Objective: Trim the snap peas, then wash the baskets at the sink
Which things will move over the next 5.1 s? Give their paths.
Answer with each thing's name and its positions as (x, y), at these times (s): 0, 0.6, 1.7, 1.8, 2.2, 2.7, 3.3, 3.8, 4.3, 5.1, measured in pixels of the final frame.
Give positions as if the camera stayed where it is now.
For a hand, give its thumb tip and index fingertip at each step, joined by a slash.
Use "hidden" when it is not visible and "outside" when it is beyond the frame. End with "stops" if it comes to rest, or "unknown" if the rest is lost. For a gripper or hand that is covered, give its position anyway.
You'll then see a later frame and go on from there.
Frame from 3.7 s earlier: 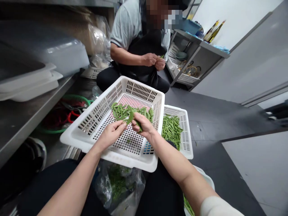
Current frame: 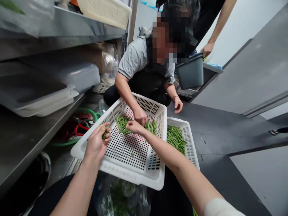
handful of snap peas: (129, 128) (132, 135) (135, 133) (135, 132) (139, 144) (134, 139) (130, 134) (134, 137) (142, 125) (135, 139)
snap pea trimmings: (106, 133) hidden (126, 143) (125, 142) (120, 141) (114, 138) hidden hidden (122, 146) (127, 179)
right hand: (129, 127)/(128, 128) (129, 138)/(131, 138) (136, 127)/(137, 131) (136, 125)/(136, 131) (134, 140)/(137, 144) unknown

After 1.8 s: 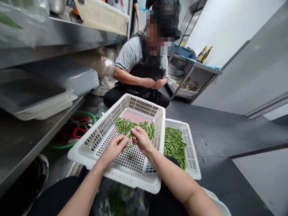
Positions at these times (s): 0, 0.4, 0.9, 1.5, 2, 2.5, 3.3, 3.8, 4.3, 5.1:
handful of snap peas: (131, 134) (135, 147) (131, 141) (127, 136) (131, 140) (139, 127) (131, 141) (178, 136) hidden hidden
handful of snap peas: hidden hidden hidden hidden hidden hidden hidden hidden (141, 136) (129, 140)
snap pea trimmings: (121, 145) (116, 143) (110, 141) hidden hidden (118, 149) (123, 182) (126, 208) hidden hidden
left hand: (129, 138)/(125, 145) (129, 144)/(120, 151) (116, 132)/(115, 135) (118, 138)/(114, 144) (125, 143)/(123, 147) (124, 140)/(123, 146) (125, 134)/(121, 142) outside unknown
right hand: (132, 128)/(133, 133) (129, 142)/(134, 147) unknown

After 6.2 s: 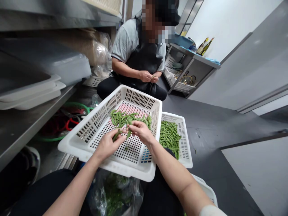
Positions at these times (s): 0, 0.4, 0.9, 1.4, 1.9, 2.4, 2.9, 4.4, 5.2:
handful of snap peas: (128, 130) (126, 132) (140, 120) (134, 138) (145, 117) (134, 127) (135, 130) (138, 125) (124, 129)
snap pea trimmings: (116, 136) (114, 131) (114, 132) (118, 139) (113, 131) hidden hidden (117, 131) (114, 132)
left hand: (125, 135)/(124, 137) (121, 135)/(121, 140) (122, 134)/(119, 139) (128, 140)/(121, 147) (125, 132)/(121, 138) (128, 144)/(129, 146) (128, 139)/(128, 144) (123, 126)/(115, 135) (118, 126)/(113, 133)
right hand: (128, 126)/(128, 127) (124, 135)/(121, 135) (138, 118)/(138, 118) (130, 124)/(133, 137) (145, 111)/(145, 116) (134, 119)/(136, 122) (133, 118)/(135, 124) (135, 116)/(135, 120) (115, 136)/(121, 132)

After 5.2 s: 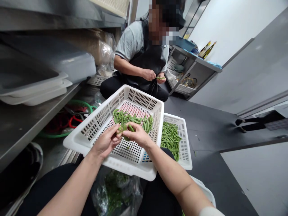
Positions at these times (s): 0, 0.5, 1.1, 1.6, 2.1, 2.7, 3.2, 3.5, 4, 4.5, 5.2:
handful of snap peas: (128, 128) (144, 119) (128, 123) (131, 129) (137, 128) (131, 132) (139, 125) (135, 126) (133, 129) (143, 120) (136, 132)
snap pea trimmings: (119, 130) (110, 127) hidden hidden hidden hidden (115, 132) hidden hidden hidden hidden
left hand: (123, 125)/(118, 132) (111, 124)/(112, 122) (118, 132)/(118, 135) (126, 135)/(121, 142) (113, 126)/(113, 131) (129, 128)/(122, 135) (120, 127)/(119, 126) (121, 129)/(123, 128) (125, 134)/(125, 139) (123, 134)/(120, 139) (130, 133)/(121, 141)
right hand: (120, 134)/(125, 131) (138, 113)/(139, 114) (121, 127)/(127, 126) (124, 125)/(131, 126) (131, 132)/(134, 130) (126, 137)/(127, 137) (138, 125)/(138, 123) (138, 129)/(137, 129) (130, 133)/(132, 132) (134, 123)/(138, 122) (135, 119)/(135, 133)

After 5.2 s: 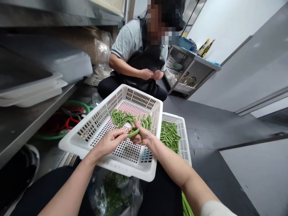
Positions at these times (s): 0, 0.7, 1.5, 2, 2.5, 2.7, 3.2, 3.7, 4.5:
handful of snap peas: (134, 133) (173, 127) hidden hidden hidden hidden hidden hidden hidden
handful of snap peas: hidden hidden (135, 132) (131, 131) (130, 132) (131, 131) (127, 136) (128, 132) (124, 127)
left hand: (128, 133)/(119, 141) (123, 130)/(120, 133) (118, 127)/(113, 135) (130, 135)/(127, 141) (127, 137)/(122, 143) (123, 135)/(122, 139) (129, 132)/(124, 139) (122, 124)/(118, 131) (122, 123)/(119, 130)
right hand: (132, 119)/(133, 133) (169, 120)/(171, 120) (130, 131)/(134, 131) (128, 124)/(132, 127) unknown

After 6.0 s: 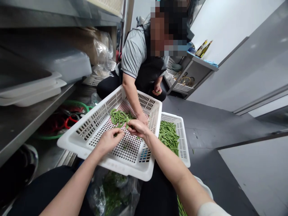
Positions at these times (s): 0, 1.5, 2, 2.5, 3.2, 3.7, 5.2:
handful of snap peas: hidden (123, 133) (133, 117) (131, 124) (130, 129) (130, 132) hidden
snap pea trimmings: hidden (117, 136) (109, 131) hidden hidden hidden (111, 133)
left hand: (124, 133)/(122, 138) (122, 131)/(116, 136) (114, 125)/(114, 127) unknown

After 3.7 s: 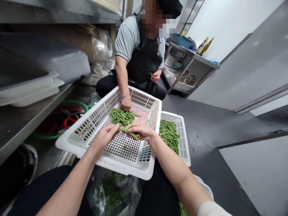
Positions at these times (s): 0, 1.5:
left hand: (120, 125)/(115, 133) (113, 130)/(115, 129)

